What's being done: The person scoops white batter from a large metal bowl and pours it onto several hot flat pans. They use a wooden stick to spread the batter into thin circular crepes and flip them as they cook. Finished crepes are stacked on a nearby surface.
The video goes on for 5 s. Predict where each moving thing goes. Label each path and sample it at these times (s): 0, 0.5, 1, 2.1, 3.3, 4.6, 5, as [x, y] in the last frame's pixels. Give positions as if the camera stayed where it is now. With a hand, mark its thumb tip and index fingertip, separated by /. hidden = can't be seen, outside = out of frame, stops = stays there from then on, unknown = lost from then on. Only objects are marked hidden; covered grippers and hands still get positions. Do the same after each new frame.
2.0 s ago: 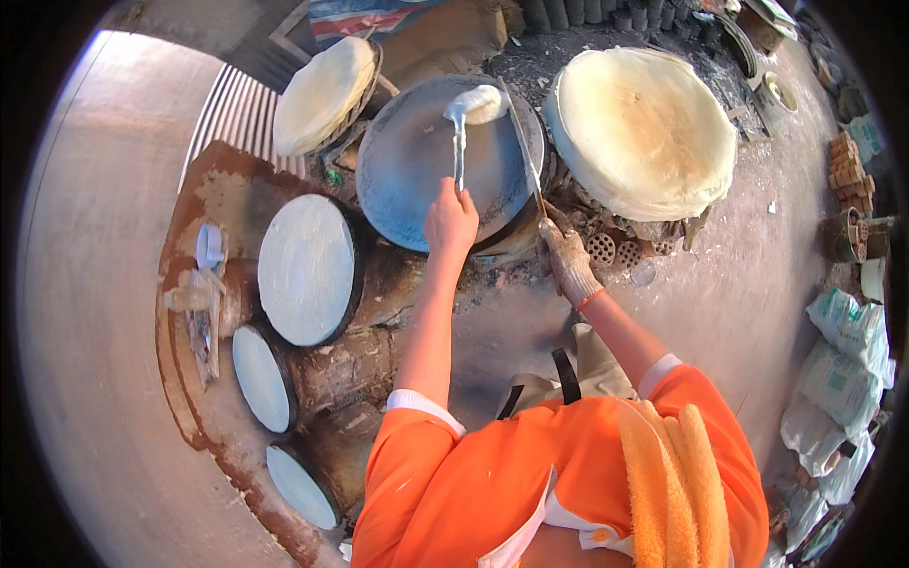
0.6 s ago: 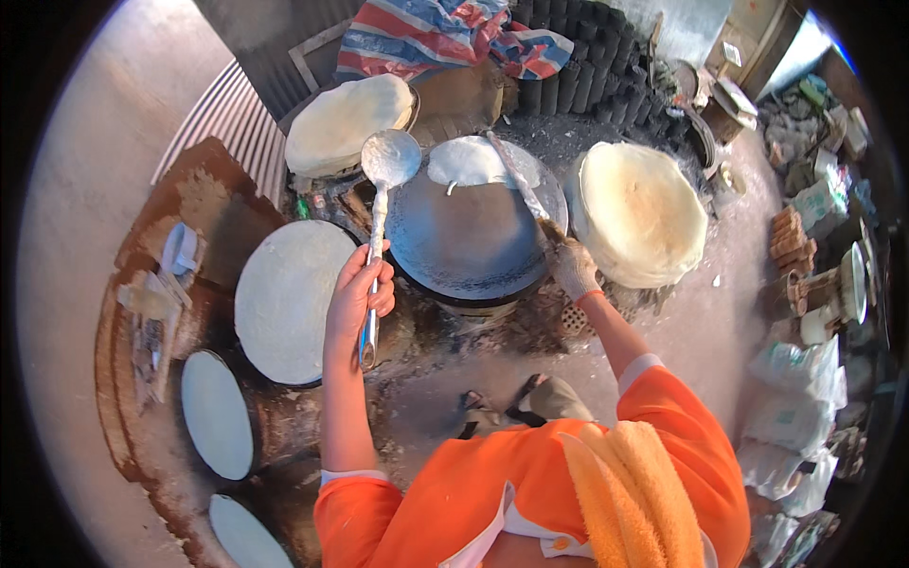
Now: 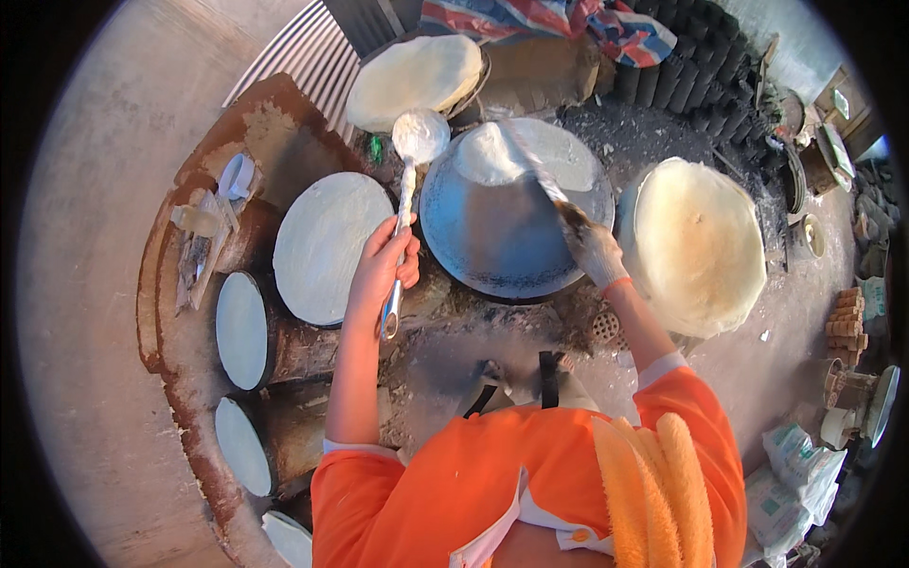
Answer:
metal ladle: [406, 203] [452, 172] [415, 281] [303, 330] [371, 327] [461, 271] [420, 239]
wooden spreading stick: [547, 182] [505, 213] [481, 228] [479, 287] [563, 284] [582, 237] [588, 245]
left hand: [408, 229]/[417, 218] [456, 198]/[454, 196] [416, 332]/[405, 305] [316, 378]/[315, 351] [391, 374]/[387, 342] [444, 317]/[461, 292] [405, 273]/[424, 256]
right hand: [563, 235]/[565, 218] [544, 265]/[540, 240] [540, 276]/[536, 261] [463, 336]/[463, 345] [585, 342]/[581, 357] [588, 266]/[592, 245] [567, 311]/[582, 291]

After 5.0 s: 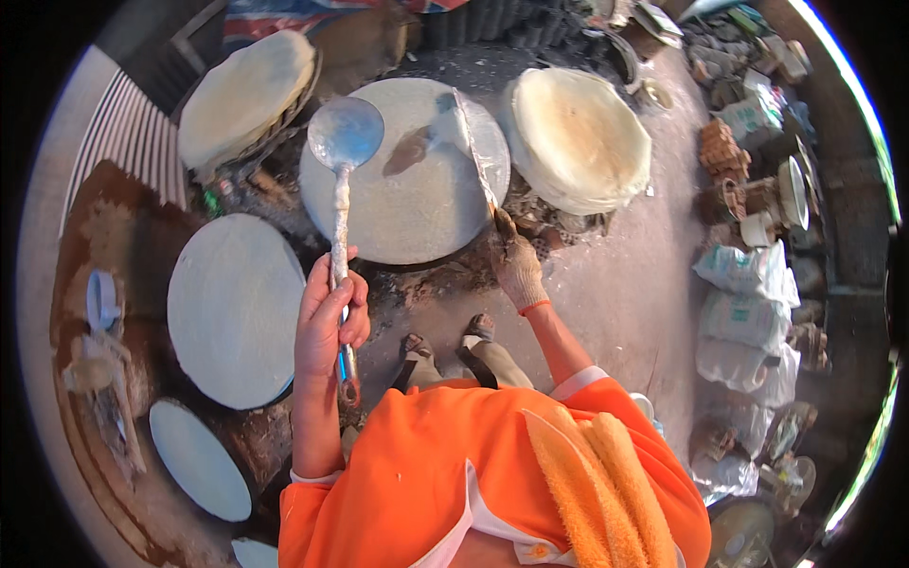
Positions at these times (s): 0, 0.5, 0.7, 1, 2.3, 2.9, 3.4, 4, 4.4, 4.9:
metal ladle: [341, 234] [354, 245] [351, 160] [336, 223] [355, 532] outside outside outside outside outside
wooden spreading stick: [481, 175] [438, 170] [437, 173] [421, 212] [318, 342] outside outside outside outside outside
left hand: [345, 279]/[353, 252] [358, 277]/[365, 255] [353, 176]/[360, 169] [347, 234]/[346, 235] [374, 532]/[372, 520] outside outside outside outside outside
right hand: [493, 243]/[495, 218] [479, 217]/[471, 193] [482, 230]/[475, 208] [462, 259]/[455, 241] [373, 352]/[352, 336] outside outside outside outside outside

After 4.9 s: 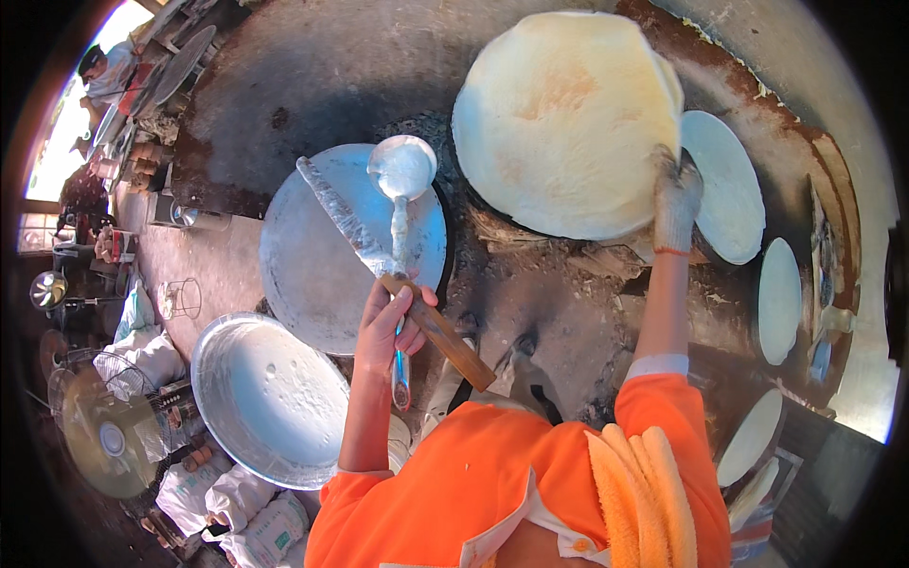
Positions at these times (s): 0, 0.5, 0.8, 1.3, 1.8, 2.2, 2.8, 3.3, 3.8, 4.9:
metal ladle: [399, 248] [546, 336] [663, 459] [612, 494] [333, 426] [287, 479] [309, 443] outside [235, 504] [336, 230]
wooden spreading stick: [386, 273] [519, 355] [638, 470] [595, 499] [354, 376] [335, 425] [317, 402] [140, 504] [255, 460] [469, 232]
large thin crepe: [565, 125] [696, 458] outside outside outside outside outside outside hidden hidden
left hand: [402, 288]/[409, 271] [517, 366]/[525, 350] [641, 465]/[650, 466] [599, 511]/[603, 503] [353, 449]/[353, 435] [297, 483]/[298, 477] [317, 445]/[318, 441] outside/[181, 566] [240, 513]/[242, 502] [343, 285]/[327, 252]
right hand: [666, 152]/[666, 151] [692, 530]/[691, 527] outside [627, 548]/[635, 548] [422, 452]/[426, 442] [361, 435]/[367, 439] [362, 394]/[333, 390] [194, 486]/[166, 479] [292, 457]/[277, 439] [497, 310]/[495, 282]

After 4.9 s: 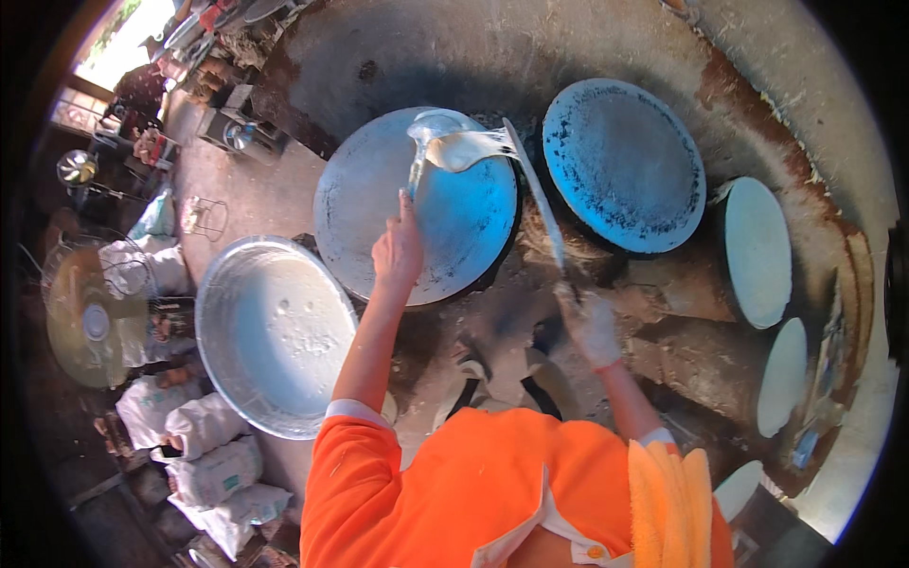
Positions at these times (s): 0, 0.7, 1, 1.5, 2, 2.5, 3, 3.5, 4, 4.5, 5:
metal ladle: [415, 177] [321, 271] [314, 264] [322, 266] [318, 214] [322, 298] [363, 352] [340, 331] [264, 440] [264, 451] [289, 395]
wooden spreading stick: [544, 213] [444, 181] [472, 175] [408, 201] [417, 180] [411, 233] [425, 234] [446, 309] [341, 282] [372, 322] [395, 310]
left hand: [404, 230]/[399, 194] [336, 298]/[325, 276] [333, 296]/[339, 277] [337, 288]/[341, 278] [326, 227]/[334, 230] [343, 346]/[323, 323] [399, 396]/[375, 379] [353, 386]/[343, 360] [308, 478]/[281, 447] [306, 483]/[283, 456] [317, 441]/[303, 405]
right hand: [551, 290]/[553, 266] [469, 226]/[468, 201] [503, 219]/[492, 193] [462, 228]/[448, 204] [462, 224]/[450, 203] [457, 261]/[440, 242] [475, 256]/[461, 237] [474, 358]/[472, 360] [354, 323]/[353, 326] [379, 346]/[380, 354] [409, 354]/[413, 364]

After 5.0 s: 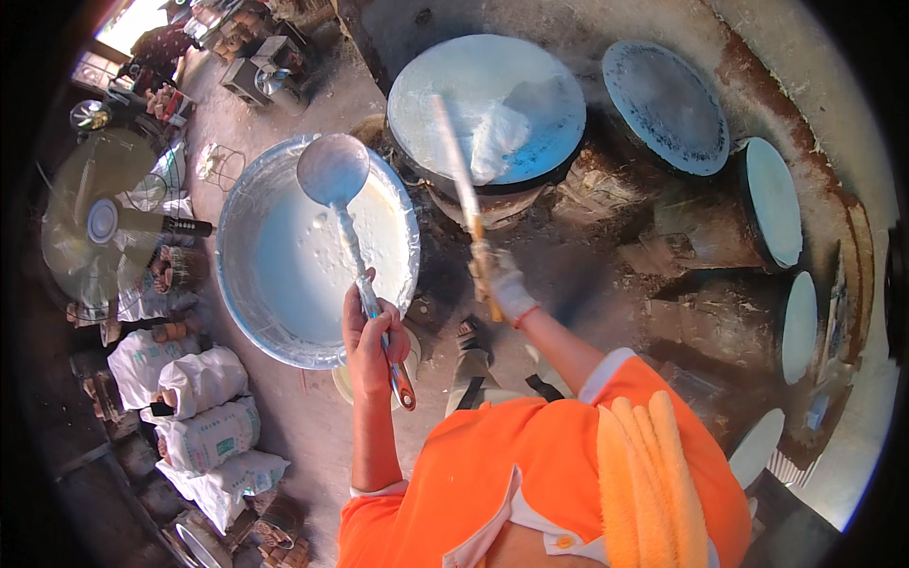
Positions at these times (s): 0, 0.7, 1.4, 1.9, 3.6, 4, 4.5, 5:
metal ladle: [357, 258] [423, 237] [502, 175] [493, 141] [716, 1] [680, 99] [675, 104] [639, 44]
wooden spreading stick: [467, 202] [536, 183] [553, 186] [583, 122] [579, 157] [697, 141] [698, 150] [685, 129]
left hand: [383, 316]/[370, 274] [466, 289]/[446, 246] [533, 219]/[507, 186] [506, 172]/[500, 149] [699, 6]/[719, 29] [667, 118]/[663, 110] [656, 118]/[657, 108] [634, 52]/[637, 55]
right hand: [477, 247]/[478, 261] [573, 230]/[571, 244] [596, 212]/[594, 225] [587, 160]/[585, 158] [596, 176]/[582, 174] [680, 186]/[671, 186] [685, 195]/[684, 187] [673, 173]/[670, 170]

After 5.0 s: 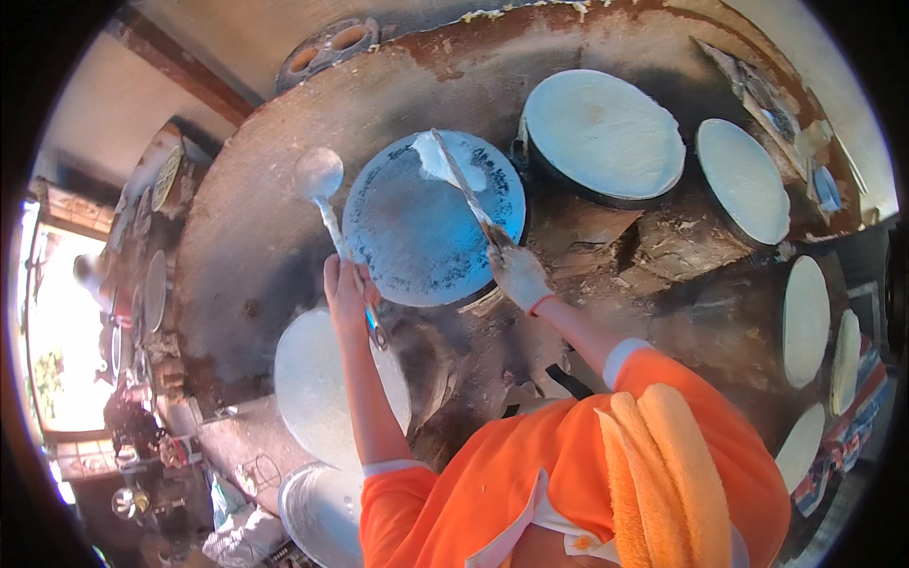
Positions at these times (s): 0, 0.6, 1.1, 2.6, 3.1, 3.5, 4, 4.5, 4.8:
metal ladle: [339, 241] [320, 391] [336, 375] [411, 348] [337, 371] [330, 442] [354, 487] [381, 392] [410, 401]
wooden spreading stick: [470, 196] [439, 197] [426, 208] [445, 223] [437, 320] [389, 318] [468, 311] [453, 305] [509, 273]
left hand: [344, 259]/[351, 251] [340, 421]/[342, 403] [355, 400]/[358, 381] [443, 384]/[419, 374] [380, 410]/[369, 395] [374, 475]/[357, 456] [399, 512]/[382, 499] [419, 436]/[407, 411] [451, 425]/[433, 411]
right hand: [502, 251]/[499, 246] [476, 228]/[479, 214] [473, 229]/[470, 216] [500, 254]/[483, 243] [477, 339]/[462, 333] [412, 353]/[411, 361] [468, 347]/[466, 350] [491, 353]/[490, 354] [561, 317]/[563, 333]

